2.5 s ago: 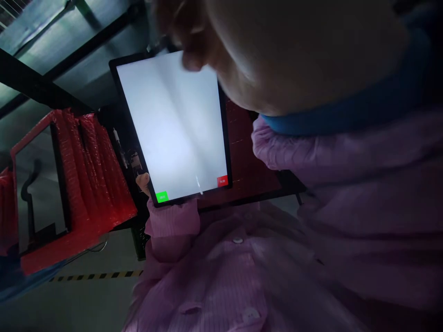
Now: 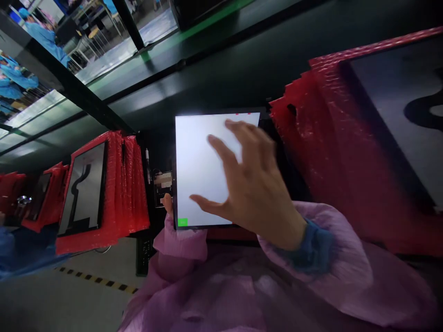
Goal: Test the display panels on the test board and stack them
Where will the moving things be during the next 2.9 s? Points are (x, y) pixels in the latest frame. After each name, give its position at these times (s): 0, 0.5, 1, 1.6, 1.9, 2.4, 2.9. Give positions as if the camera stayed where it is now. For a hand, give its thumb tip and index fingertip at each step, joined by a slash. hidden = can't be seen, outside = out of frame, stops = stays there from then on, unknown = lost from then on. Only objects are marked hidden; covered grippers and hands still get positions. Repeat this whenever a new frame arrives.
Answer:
black-framed display panel with flex cable: hidden hidden (216, 177) (229, 178) (240, 176) (257, 174) (234, 173)
right hand: (193, 186)/(205, 139) (233, 158)/(227, 143) (261, 181)/(218, 138) (273, 174)/(215, 149) unknown

